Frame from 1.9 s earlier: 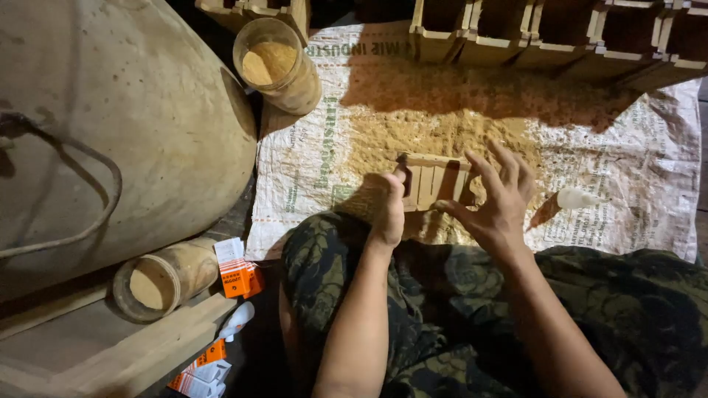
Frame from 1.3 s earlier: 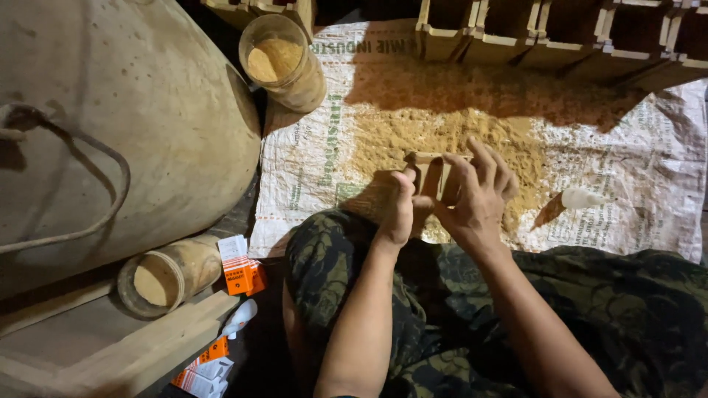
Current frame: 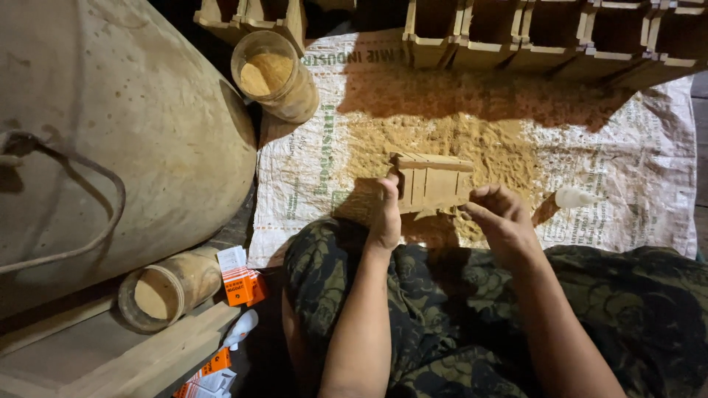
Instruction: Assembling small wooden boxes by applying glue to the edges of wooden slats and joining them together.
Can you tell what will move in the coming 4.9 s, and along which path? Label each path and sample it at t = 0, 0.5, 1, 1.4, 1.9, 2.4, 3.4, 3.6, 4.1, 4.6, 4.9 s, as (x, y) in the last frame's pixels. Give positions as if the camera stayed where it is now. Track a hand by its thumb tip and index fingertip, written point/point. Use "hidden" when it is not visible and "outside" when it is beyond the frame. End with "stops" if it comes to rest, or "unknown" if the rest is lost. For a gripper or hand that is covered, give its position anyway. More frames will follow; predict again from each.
small grooved wooden box: (433, 184) (436, 184) (435, 184) (437, 184) (435, 183) (439, 184) (420, 173) (427, 177) (446, 182) stops
left hand: (382, 179)/(403, 159) (389, 176)/(405, 159) (384, 184)/(400, 167) (388, 182)/(401, 166) (386, 183)/(399, 166) (400, 165)/(410, 149) (371, 177)/(384, 159) (378, 183)/(392, 166) (400, 177)/(421, 157) (405, 178)/(429, 156) (411, 180)/(433, 155)
right hand: (468, 206)/(479, 195) (470, 201)/(477, 187) (465, 208)/(477, 185) (454, 212)/(478, 182) (445, 211)/(473, 179) (451, 199)/(479, 178) (456, 216)/(455, 207) (452, 223)/(457, 214) (427, 213)/(429, 215) (423, 211)/(436, 199) (421, 212)/(436, 197)

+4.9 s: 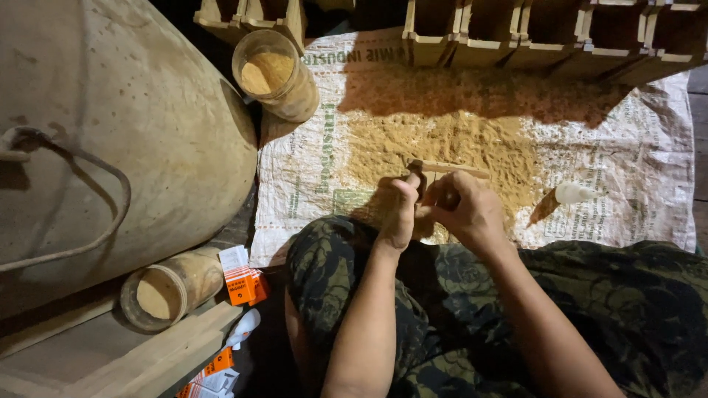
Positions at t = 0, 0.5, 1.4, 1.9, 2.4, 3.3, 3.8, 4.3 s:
left hand: (412, 179)/(434, 154) (405, 173)/(433, 150) (381, 180)/(407, 164) (374, 183)/(401, 165) (385, 186)/(407, 168) (388, 173)/(414, 151) (378, 183)/(398, 162) (376, 174)/(403, 151)
right hand: (422, 211)/(436, 196) (432, 200)/(447, 190) (481, 180)/(490, 186) (482, 190)/(486, 185) (447, 201)/(479, 178) (431, 225)/(430, 207) (437, 232)/(436, 216) (476, 218)/(480, 216)

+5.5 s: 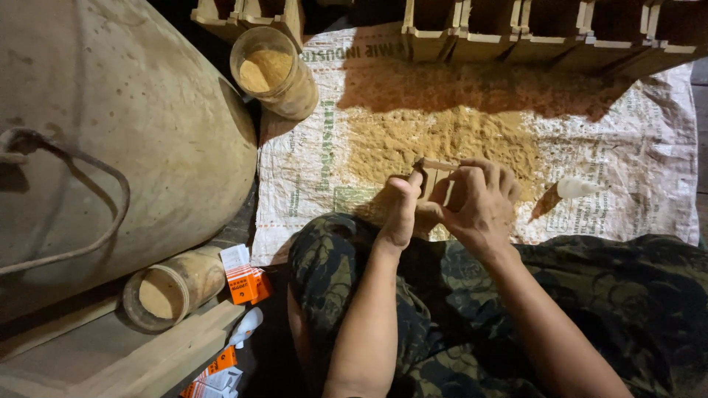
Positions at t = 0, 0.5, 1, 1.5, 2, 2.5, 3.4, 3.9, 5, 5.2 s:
white glue bottle with orange label: (576, 188) (576, 188) (576, 188) (576, 188) (582, 191) (463, 213) (445, 223) stops
left hand: (397, 175)/(429, 153) (398, 172)/(439, 151) (403, 182)/(439, 164) (380, 180)/(413, 158) (378, 181)/(418, 156) (373, 177)/(415, 151) (375, 181)/(406, 162) (376, 181)/(410, 158) (379, 176)/(415, 149) (382, 180)/(411, 160)
right hand: (429, 201)/(455, 180) (440, 197)/(462, 177) (444, 190)/(462, 174) (552, 195)/(585, 199) (571, 184)/(572, 197) (459, 222)/(468, 207) (444, 223)/(444, 213) (444, 225)/(440, 216) stops

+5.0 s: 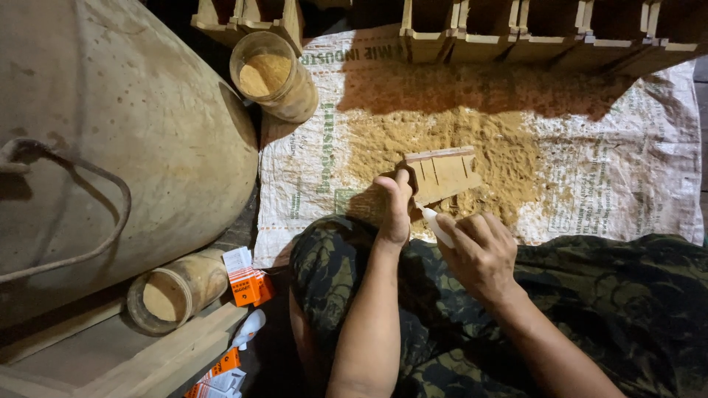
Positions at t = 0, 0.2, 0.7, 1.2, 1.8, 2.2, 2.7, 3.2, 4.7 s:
white glue bottle with orange label: (438, 226) (438, 227) (441, 225) (451, 221) (464, 216) (472, 215) (481, 212) (489, 209) (552, 201)
left hand: (377, 177)/(414, 150) (381, 181)/(411, 161) (380, 178)/(414, 152) (383, 181)/(415, 160) (381, 180)/(409, 164) (381, 183)/(407, 166) (379, 182)/(413, 156) (379, 184)/(404, 166) (349, 175)/(415, 162)
right hand: (441, 229)/(439, 222) (440, 229)/(438, 222) (445, 226)/(442, 221) (454, 224)/(452, 219) (467, 219)/(466, 214) (473, 213)/(474, 211) (479, 209)/(483, 208) (490, 206)/(491, 204) (469, 204)/(476, 185)

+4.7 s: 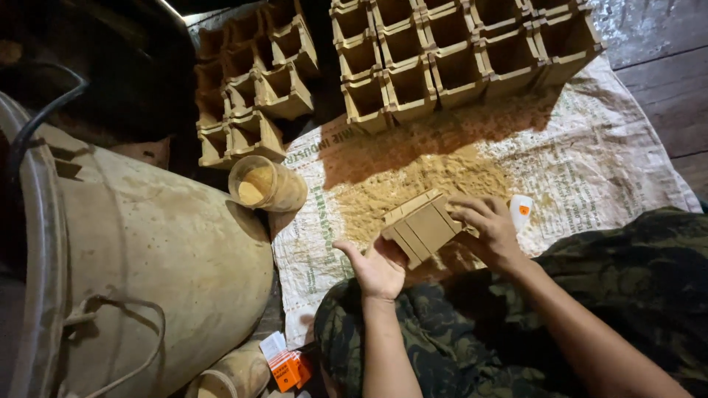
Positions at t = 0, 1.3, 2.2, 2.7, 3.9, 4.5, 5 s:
small grooved wooden box: (421, 228) (393, 227) (394, 226) (403, 227) (411, 227) stops
white glue bottle with orange label: (520, 211) (547, 194) (553, 187) stops
left hand: (332, 243)/(387, 215) (355, 235)/(369, 222) (357, 234)/(375, 246) (362, 231)/(384, 239) (373, 232)/(378, 219) (381, 237)/(391, 225) (364, 231)/(378, 217)
right hand: (451, 235)/(448, 217) (539, 203)/(551, 187) (442, 237)/(442, 234) (432, 238)/(435, 228) (435, 238)/(442, 224) (436, 238)/(442, 223) (441, 247)/(448, 217)

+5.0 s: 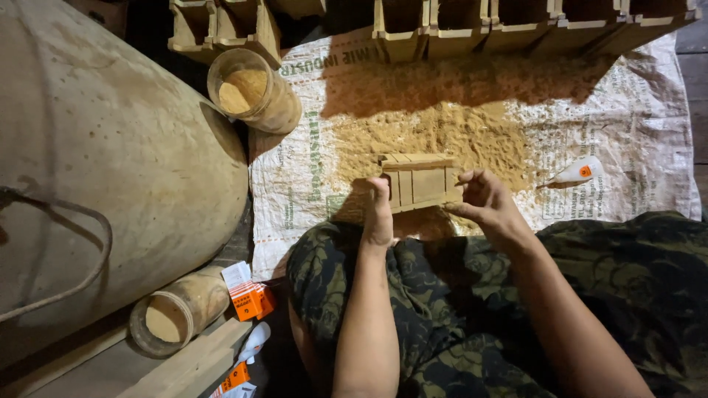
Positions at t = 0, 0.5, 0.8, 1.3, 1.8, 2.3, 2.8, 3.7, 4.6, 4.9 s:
small grooved wooden box: (420, 182) (395, 173) (406, 175) (420, 181) (422, 180) (422, 181) (425, 180) (398, 170) (419, 176) (420, 177)
left hand: (370, 176)/(382, 164) (351, 163)/(362, 149) (362, 179)/(371, 168) (373, 176)/(379, 166) (377, 180)/(383, 167) (375, 180)/(382, 169) (380, 179)/(384, 168) (353, 179)/(361, 164) (374, 181)/(385, 170) (376, 181)/(389, 167)
right hand: (449, 210)/(464, 180) (449, 213)/(449, 205) (458, 203)/(459, 198) (443, 195)/(461, 176) (447, 194)/(457, 182) (448, 193)/(456, 181) (443, 198)/(468, 177) (450, 213)/(447, 197) (423, 210)/(417, 200) (414, 221)/(414, 205)

